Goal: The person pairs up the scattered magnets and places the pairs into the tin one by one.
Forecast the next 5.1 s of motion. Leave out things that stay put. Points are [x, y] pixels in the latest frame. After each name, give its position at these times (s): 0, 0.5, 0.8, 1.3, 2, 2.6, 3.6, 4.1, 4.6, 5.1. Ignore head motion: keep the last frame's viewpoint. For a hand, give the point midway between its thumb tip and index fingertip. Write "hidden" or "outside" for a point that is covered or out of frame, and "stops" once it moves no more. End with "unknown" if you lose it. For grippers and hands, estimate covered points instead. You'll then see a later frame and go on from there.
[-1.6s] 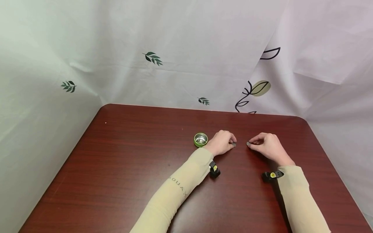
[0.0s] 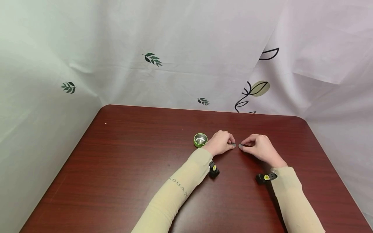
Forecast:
small dark round magnet: [241, 146] [238, 146] [238, 146] [238, 145] [238, 146] [238, 146] [236, 146] [235, 145] stops
left hand: [233, 146] [233, 146] [233, 146] [233, 145] [231, 142] [223, 142] [202, 140] stops
right hand: [240, 147] [238, 146] [238, 146] [238, 146] [238, 146] [237, 146] [233, 147] stops

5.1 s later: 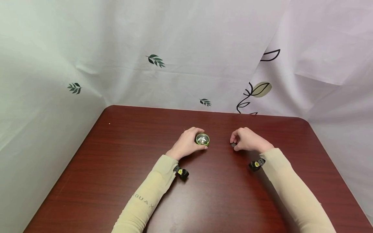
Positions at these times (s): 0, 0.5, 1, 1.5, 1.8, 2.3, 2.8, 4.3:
small dark round magnet: [235, 145] [234, 146] [234, 143] [231, 141] [227, 140] [222, 138] [219, 137] [204, 135]
small dark round magnet: [233, 145] [232, 146] [231, 144] [228, 141] [225, 140] [220, 138] [216, 136] [201, 136]
right hand: [233, 147] [233, 148] [232, 146] [229, 143] [225, 141] [220, 139] [215, 138] [201, 136]

